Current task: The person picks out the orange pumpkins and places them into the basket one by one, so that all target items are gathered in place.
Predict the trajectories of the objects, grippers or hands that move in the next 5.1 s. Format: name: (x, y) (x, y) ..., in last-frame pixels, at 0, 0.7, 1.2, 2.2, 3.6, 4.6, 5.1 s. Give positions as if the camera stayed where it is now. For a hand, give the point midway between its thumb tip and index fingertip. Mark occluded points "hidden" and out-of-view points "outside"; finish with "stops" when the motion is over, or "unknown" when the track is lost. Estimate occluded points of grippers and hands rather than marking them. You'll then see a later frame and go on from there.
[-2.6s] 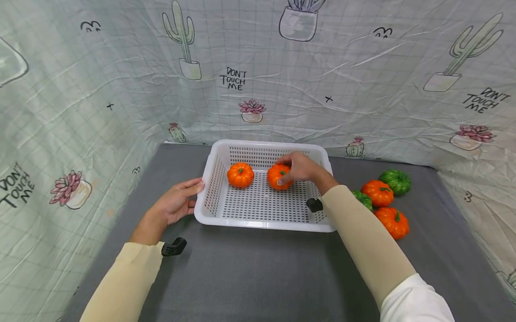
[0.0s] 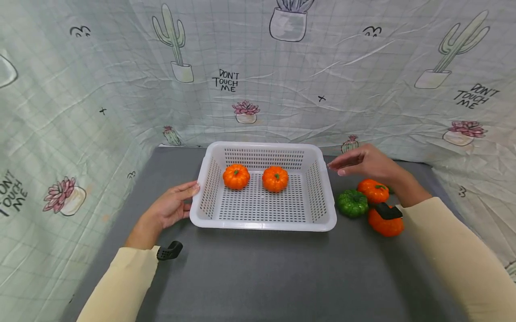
small orange pumpkin: (386, 222) (386, 222) (386, 222) (384, 219) (377, 217) (339, 205) (320, 200)
right hand: (332, 169) (375, 182) (395, 197) (388, 215) (380, 214) (341, 201) (322, 196)

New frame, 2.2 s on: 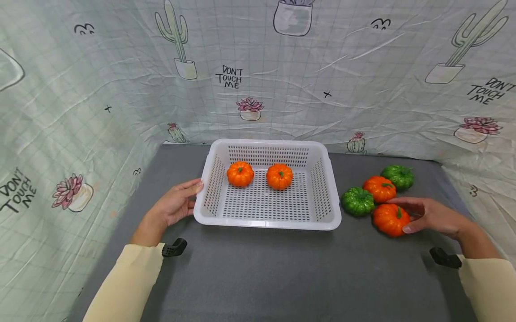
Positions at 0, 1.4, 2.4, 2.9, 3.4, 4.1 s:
small orange pumpkin: (391, 219) (384, 217) (344, 205) (325, 200) (307, 196) (279, 193)
right hand: (395, 215) (386, 213) (346, 200) (327, 195) (310, 191) (280, 188)

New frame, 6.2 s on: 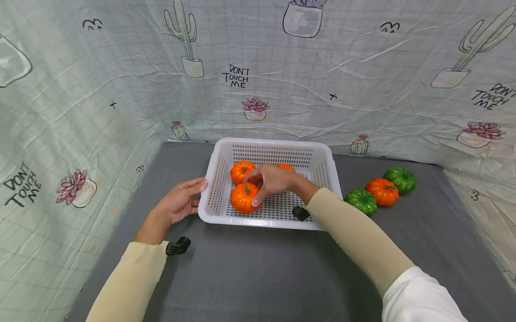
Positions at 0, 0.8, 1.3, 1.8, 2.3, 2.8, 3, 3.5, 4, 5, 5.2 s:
small orange pumpkin: (382, 192) (382, 192) (382, 192) (382, 192) (382, 192) (382, 192) (382, 192) (382, 192) (382, 192) (393, 193) (395, 194)
right hand: (245, 194) (244, 196) (245, 197) (245, 197) (259, 177) (298, 159) (320, 155) (379, 161) (398, 183) (383, 190) (385, 190)

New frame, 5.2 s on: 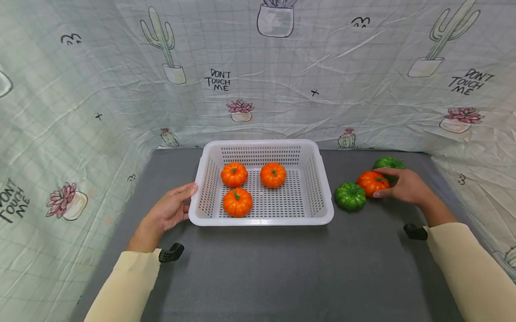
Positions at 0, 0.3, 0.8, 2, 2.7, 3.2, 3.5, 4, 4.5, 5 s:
small orange pumpkin: (373, 184) (377, 183) (381, 180) (351, 182) (330, 185) (316, 186) (308, 189) (295, 196) (284, 202) (278, 204)
right hand: (373, 182) (378, 182) (382, 177) (353, 181) (330, 185) (316, 185) (308, 188) (294, 196) (284, 201) (275, 206)

